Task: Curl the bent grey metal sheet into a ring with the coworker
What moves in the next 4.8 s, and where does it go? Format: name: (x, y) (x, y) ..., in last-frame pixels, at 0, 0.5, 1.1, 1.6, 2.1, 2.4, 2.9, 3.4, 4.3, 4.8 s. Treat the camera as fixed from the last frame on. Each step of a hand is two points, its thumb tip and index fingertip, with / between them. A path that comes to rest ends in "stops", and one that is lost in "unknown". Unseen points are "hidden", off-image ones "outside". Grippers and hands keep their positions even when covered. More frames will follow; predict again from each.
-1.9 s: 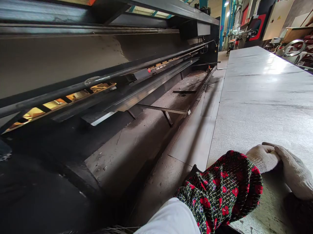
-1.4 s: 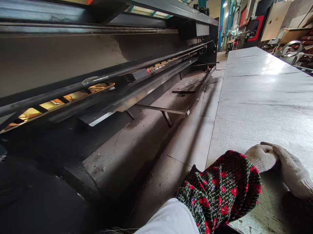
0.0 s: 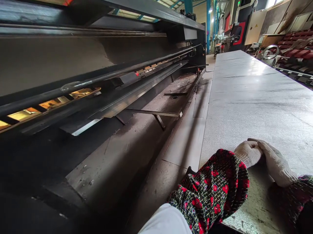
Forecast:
left hand: (264, 148)/(263, 155) (263, 147)/(263, 152) (262, 147)/(264, 150) (262, 148)/(264, 149) (263, 147)/(263, 150) (262, 147)/(262, 152) (262, 147)/(261, 152) (262, 147)/(261, 152) (262, 147)/(262, 150) (261, 146)/(262, 149)

